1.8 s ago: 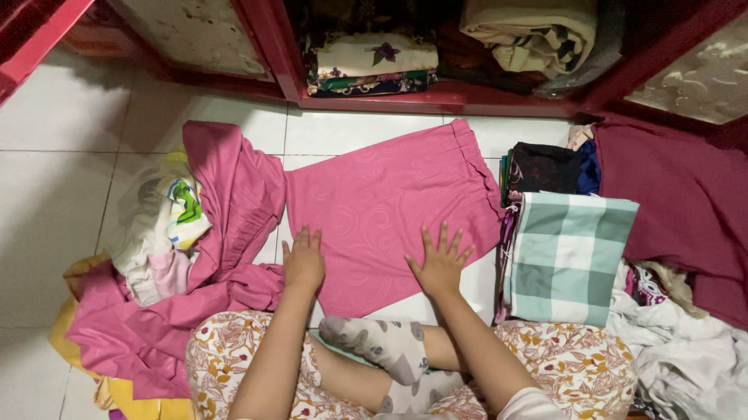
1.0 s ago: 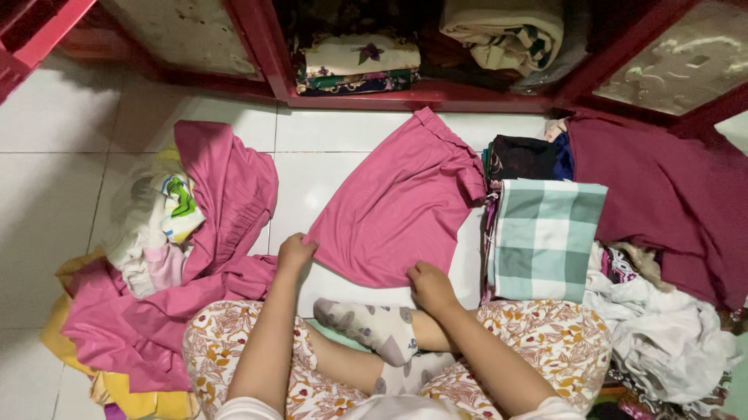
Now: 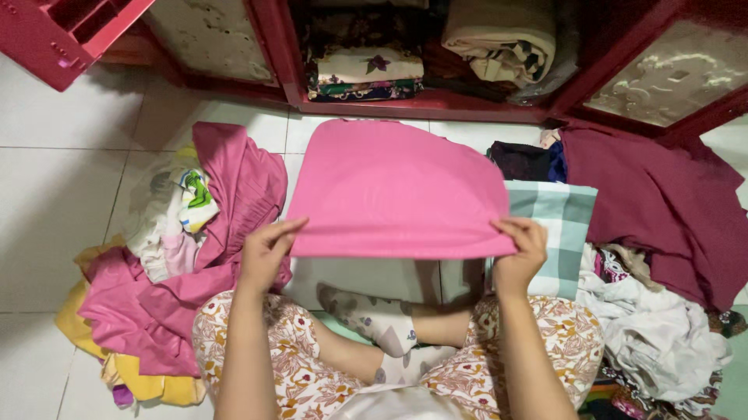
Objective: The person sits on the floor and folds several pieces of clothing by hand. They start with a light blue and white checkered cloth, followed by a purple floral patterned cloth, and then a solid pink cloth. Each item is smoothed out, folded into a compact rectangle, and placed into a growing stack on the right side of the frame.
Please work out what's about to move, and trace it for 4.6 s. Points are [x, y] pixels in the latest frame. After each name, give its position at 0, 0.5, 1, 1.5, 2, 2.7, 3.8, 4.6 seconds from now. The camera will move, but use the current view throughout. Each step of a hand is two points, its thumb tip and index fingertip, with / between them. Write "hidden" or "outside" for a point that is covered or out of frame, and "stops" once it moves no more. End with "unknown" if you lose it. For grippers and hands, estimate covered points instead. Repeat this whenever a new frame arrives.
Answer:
pink embossed cloth with gathered hem: [397, 192] [389, 253] [385, 225] [380, 219] [380, 221] [381, 226] [385, 217] [383, 230]
left hand: [290, 235]/[302, 216] [300, 312]/[309, 302] [319, 197]/[313, 188] [375, 202]/[374, 178] [341, 205]/[320, 183] [370, 263]/[357, 224] [373, 260]/[377, 243] [330, 198]/[324, 177]
right hand: [501, 234]/[495, 220] [484, 313]/[475, 306] [449, 196]/[456, 184] [383, 199]/[381, 178] [425, 204]/[447, 183] [406, 244]/[413, 221] [436, 244]/[439, 239] [448, 198]/[453, 180]

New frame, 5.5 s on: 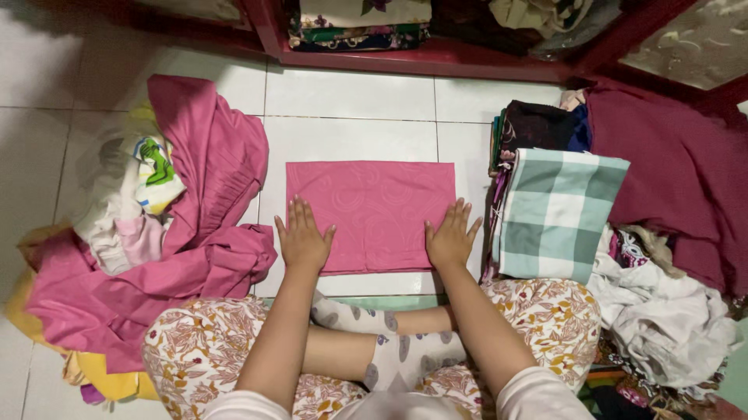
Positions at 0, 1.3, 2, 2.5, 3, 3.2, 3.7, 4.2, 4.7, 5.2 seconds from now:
left hand: [332, 223]/[302, 199] [357, 274]/[373, 247] [338, 265]/[357, 250] [331, 228]/[324, 234] [329, 223]/[312, 218] [359, 222]/[352, 201] [365, 209]/[339, 178] [354, 223]/[341, 196] [374, 217]/[364, 188] [344, 245]/[314, 227]
right hand: [428, 221]/[454, 201] [429, 219]/[451, 206] [430, 246]/[408, 234] [427, 230]/[421, 231] [430, 222]/[427, 199] [408, 223]/[403, 194] [387, 210]/[404, 175] [420, 208]/[441, 180] [377, 220]/[392, 186] [437, 235]/[452, 214]

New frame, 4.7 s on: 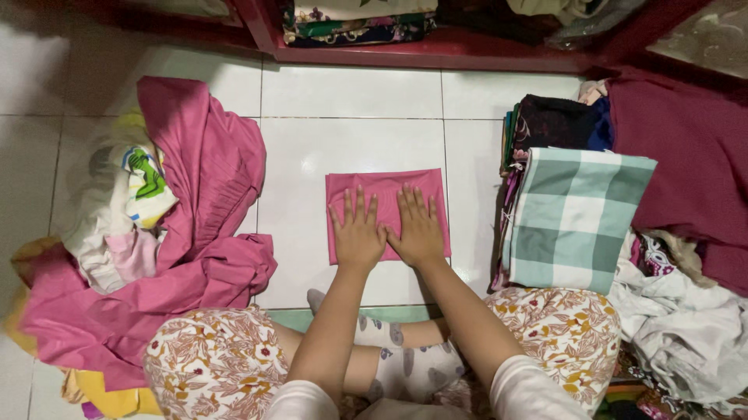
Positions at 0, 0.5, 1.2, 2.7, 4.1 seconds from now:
pink embossed cloth with gathered hem: [387, 213] [391, 221] [398, 275] [386, 226] [428, 222]
stack of folded clothes with green checkered cloth: [575, 219] [575, 219] [575, 219] [575, 219] [608, 220]
left hand: [382, 223]/[372, 193] [352, 252]/[322, 233] [315, 254]/[331, 248] [378, 237]/[365, 209] [509, 243]/[502, 229]
right hand: [385, 226]/[401, 190] [449, 239]/[464, 217] [494, 244]/[470, 246] [406, 224]/[418, 193] [588, 238]/[618, 184]

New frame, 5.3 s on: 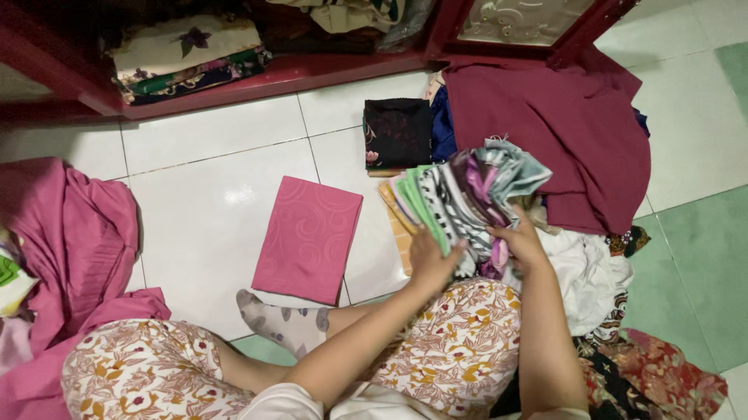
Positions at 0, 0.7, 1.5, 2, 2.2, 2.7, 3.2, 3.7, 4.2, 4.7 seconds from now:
pink embossed cloth with gathered hem: [307, 240] [307, 240] [320, 242] [354, 227] [368, 236] [464, 201] [466, 198] [449, 193] [455, 217] [392, 268]
stack of folded clothes with green checkered cloth: [467, 204] [442, 201] [392, 245] stops
left hand: [464, 243]/[424, 225] [423, 208]/[385, 201] [293, 267]/[281, 254] [356, 270]/[354, 247] [336, 239]/[319, 221] [425, 225]/[399, 194] [435, 247]/[403, 213] [437, 209]/[426, 177] [383, 263]/[372, 222] [115, 357]/[82, 342]
right hand: [489, 231]/[497, 202] [428, 213]/[436, 183] [346, 260]/[370, 231] [358, 235]/[356, 213] [383, 229]/[379, 196] [493, 211]/[505, 181] [490, 207]/[485, 180] [438, 207]/[438, 177] [460, 226]/[494, 200] [256, 307]/[253, 273]

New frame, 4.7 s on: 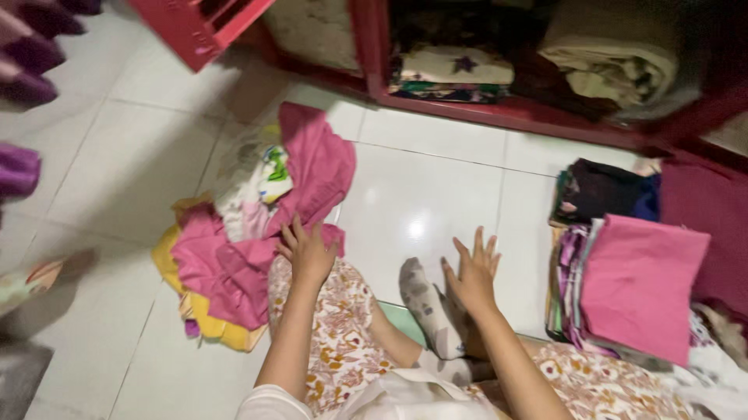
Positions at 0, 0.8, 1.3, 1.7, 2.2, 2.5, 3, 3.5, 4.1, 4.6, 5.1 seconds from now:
pink embossed pillowcase: [280, 247] [282, 219] [380, 237] [466, 271] [448, 270] [484, 275] [453, 262] [493, 175] [439, 202] [455, 199] [454, 205]
left hand: [334, 241]/[321, 219] [292, 220]/[288, 216] [347, 264]/[335, 217] [415, 349]/[436, 305] [421, 320]/[437, 299] [406, 226]/[399, 209] [351, 243]/[358, 239] [335, 174]/[339, 159] [304, 208]/[308, 204] [439, 264]/[440, 256] [449, 285]/[448, 273]
right hand: [445, 265]/[456, 238] [317, 217]/[314, 209] [456, 202]/[455, 200] [614, 272]/[628, 270] [560, 304]/[553, 273] [609, 290]/[611, 286] [558, 328]/[557, 307] [698, 264]/[718, 283] [548, 316]/[545, 311] [487, 288]/[484, 280] [468, 283]/[465, 275]

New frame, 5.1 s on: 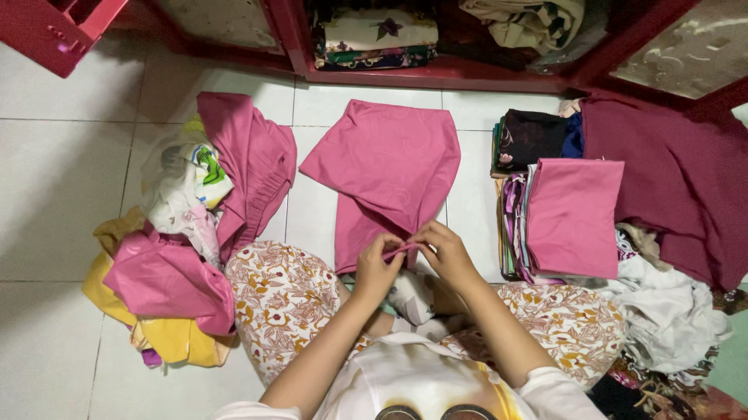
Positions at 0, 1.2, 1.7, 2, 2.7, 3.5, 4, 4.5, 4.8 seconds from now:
pink embossed pillowcase: [386, 175] [451, 79] [397, 202] [444, 74] [396, 180] [405, 189] [428, 197] [388, 168] [393, 184]
left hand: [401, 254]/[396, 243] [312, 126]/[326, 104] [310, 180]/[324, 177] [295, 115]/[306, 108] [345, 242]/[349, 234] [391, 236]/[396, 222] [298, 160]/[305, 154] [280, 221]/[284, 215] [303, 229]/[295, 221]
right hand: [417, 247]/[412, 240] [589, 155]/[591, 153] [482, 193]/[479, 192] [593, 128]/[594, 130] [494, 235]/[495, 229] [457, 244]/[457, 241] [553, 175]/[558, 171] [495, 236]/[491, 226] [476, 237]/[484, 229]

